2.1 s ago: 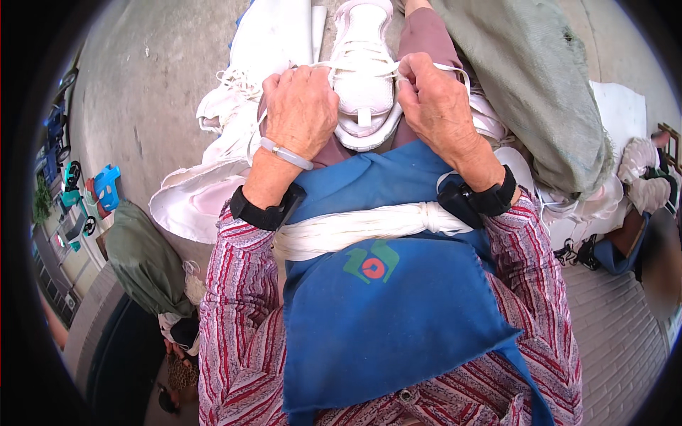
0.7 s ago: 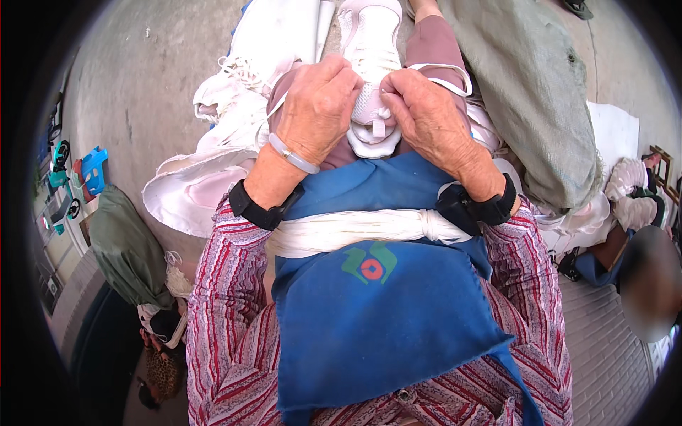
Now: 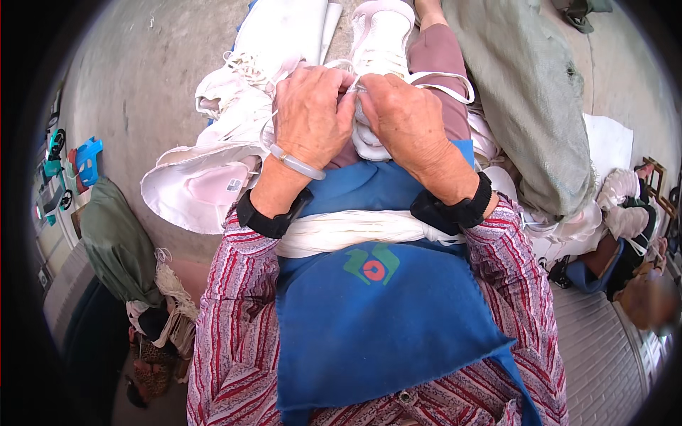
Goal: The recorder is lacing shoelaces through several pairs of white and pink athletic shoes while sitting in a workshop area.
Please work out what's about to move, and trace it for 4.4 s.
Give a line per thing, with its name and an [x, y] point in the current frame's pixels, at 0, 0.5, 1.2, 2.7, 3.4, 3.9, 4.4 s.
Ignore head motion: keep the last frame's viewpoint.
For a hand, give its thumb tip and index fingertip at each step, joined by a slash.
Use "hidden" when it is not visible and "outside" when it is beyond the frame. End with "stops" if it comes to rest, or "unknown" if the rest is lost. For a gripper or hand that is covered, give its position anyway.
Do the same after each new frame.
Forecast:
white and pink shoe upper: [379, 66] [374, 80] [382, 79] stops
white shoelace: [378, 64] [371, 69] [387, 79] [379, 72] [380, 73] [384, 74] [381, 79]
left hand: [349, 95]/[348, 81] [347, 103]/[343, 93] [414, 148]/[422, 173] [360, 126]/[375, 147] [310, 122]/[326, 143] [374, 192]/[373, 198] [341, 161]/[348, 181]
right hand: [367, 102]/[373, 94] [390, 108]/[398, 108] [423, 255]/[422, 250] [417, 79]/[414, 62] [447, 63]/[441, 59] [366, 159]/[370, 166] [404, 130]/[392, 150]

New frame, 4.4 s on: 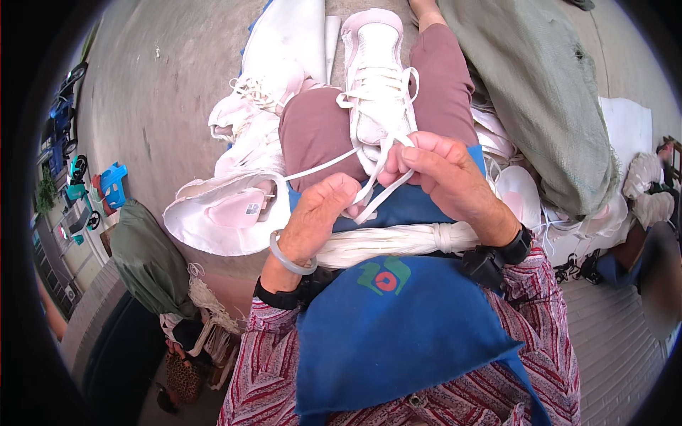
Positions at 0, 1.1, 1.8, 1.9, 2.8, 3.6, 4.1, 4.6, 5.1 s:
white shoelace: [377, 96] [360, 112] [372, 103] [386, 104] [381, 97] [383, 96] [379, 98] [382, 99] [384, 99]
left hand: [349, 181]/[359, 199] [249, 183]/[267, 214] [300, 146]/[301, 128] [315, 143]/[316, 124] [326, 91]/[321, 94] [336, 122]/[338, 113] [331, 120]/[329, 114] [338, 118]/[338, 110] [338, 119]/[337, 113]
right hand: [404, 147]/[395, 167] [487, 132]/[479, 129] [497, 115]/[488, 110] [496, 116]/[487, 113] [474, 121]/[472, 105] [448, 130]/[445, 124] [432, 123]/[432, 115] stops

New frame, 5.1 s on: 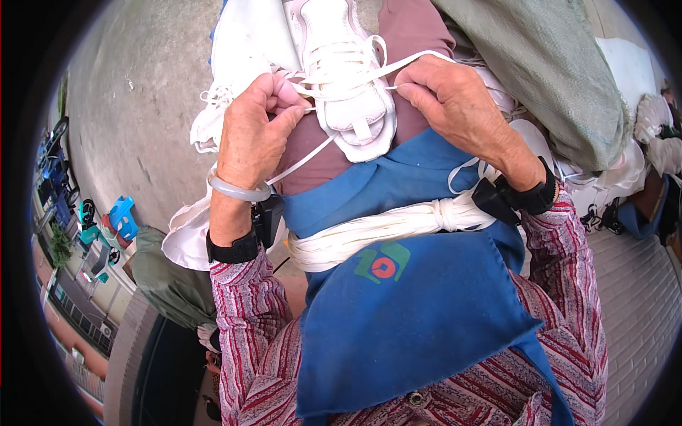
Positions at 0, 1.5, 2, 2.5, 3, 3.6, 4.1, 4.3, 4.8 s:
white and pink shoe upper: [343, 77] [333, 76] [333, 72] [335, 73] [330, 69] [327, 90] [325, 80] stops
white shoelace: [342, 75] [331, 72] [333, 65] [336, 66] [331, 70] [324, 73] [348, 78] [327, 64] [335, 64]
left hand: [299, 108]/[295, 102] [306, 120]/[299, 100] [300, 113]/[309, 95] [323, 108]/[323, 102] [345, 120]/[347, 108] [320, 23]/[315, 16] [354, 34]/[350, 24] [315, 14]/[316, 7] [297, 81]/[290, 64]
right hand: [404, 86]/[405, 81] [380, 92]/[385, 88] [377, 108]/[396, 85] [380, 101]/[383, 80] [387, 102]/[373, 89] [341, 77]/[346, 71] [331, 157]/[320, 151] [315, 36]/[310, 22] [387, 66]/[363, 28]

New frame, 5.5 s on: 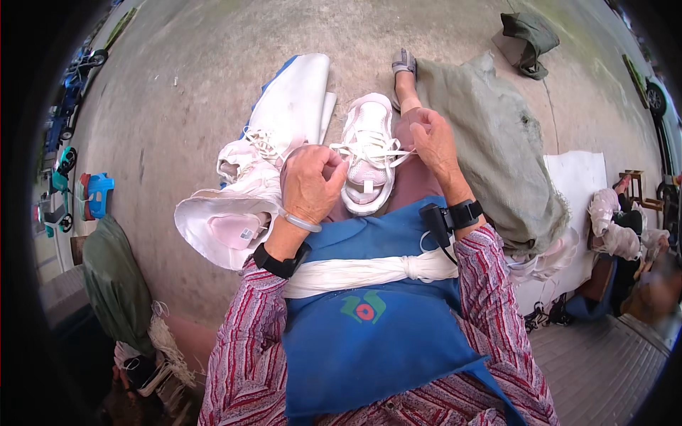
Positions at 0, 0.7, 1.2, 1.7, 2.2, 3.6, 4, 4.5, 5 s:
white and pink shoe upper: [368, 152] [365, 149] [365, 150] [368, 158] [325, 173] [228, 197] [238, 185] [228, 211] [228, 211]
white and pink shoe upper: hidden hidden hidden hidden hidden [332, 154] [332, 154] [332, 154] [362, 148]
white shoelace: [369, 149] [364, 148] [364, 151] [364, 150] [311, 177] hidden hidden hidden hidden
stack of white and pink shoe uppers: [226, 226] [226, 226] [226, 226] [226, 226] [226, 226] [216, 226] [200, 181] hidden hidden
left hand: [344, 167]/[337, 160] [375, 213]/[370, 200] [377, 210]/[370, 199] [368, 215]/[358, 210] [303, 236]/[294, 233] [216, 231]/[219, 212] [204, 223]/[220, 205] [210, 225]/[207, 207] [332, 188]/[326, 138]
right hand: [412, 126]/[414, 110] [408, 156]/[405, 149] [397, 172]/[396, 167] [410, 143]/[400, 146] [338, 171]/[327, 154] [265, 251]/[252, 224] [247, 242]/[239, 236] [350, 144]/[360, 117] [373, 178]/[388, 144]

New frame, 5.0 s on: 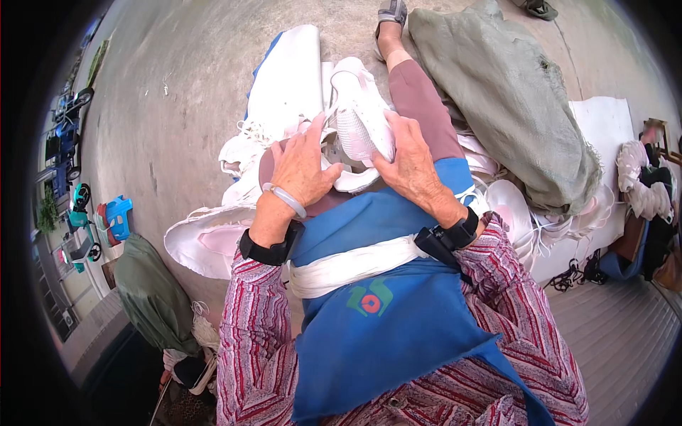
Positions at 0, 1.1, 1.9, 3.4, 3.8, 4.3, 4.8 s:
left hand: [335, 170]/[317, 116] [364, 165]/[360, 121] [368, 165]/[372, 132] [426, 230]/[425, 219] [428, 238]/[428, 222] [430, 238]/[428, 219] [433, 236]/[430, 220]
right hand: [379, 152]/[390, 110] [388, 142]/[390, 123] [379, 135]/[379, 122] [477, 218]/[474, 211] [470, 217]/[466, 211] [470, 218]/[468, 213] [550, 172]/[551, 166]

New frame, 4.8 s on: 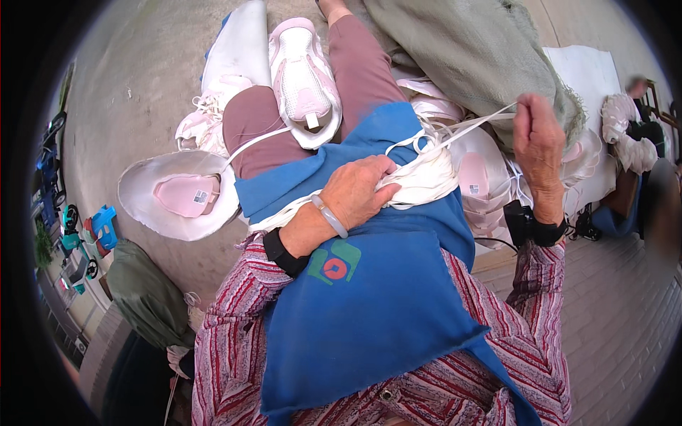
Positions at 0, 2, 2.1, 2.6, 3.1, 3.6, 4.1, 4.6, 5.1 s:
white shoelace: [480, 120] [301, 82] [299, 81] [276, 153] [250, 128] [292, 105] [296, 105] [281, 135] [299, 114]
left hand: [395, 188]/[390, 171] [92, 126]/[104, 108] [93, 117]/[107, 98] [61, 157]/[66, 145] [145, 194]/[160, 191] [265, 156]/[266, 144] [280, 142]/[281, 137] [165, 116]/[171, 100] [275, 64]/[272, 61]
right hand: [521, 106]/[522, 98] [470, 93]/[461, 102] [453, 93]/[444, 100] [404, 167]/[397, 178] [403, 33]/[384, 48] [360, 100]/[344, 84] [363, 97]/[364, 89] [361, 100]/[362, 93] [318, 51]/[324, 50]

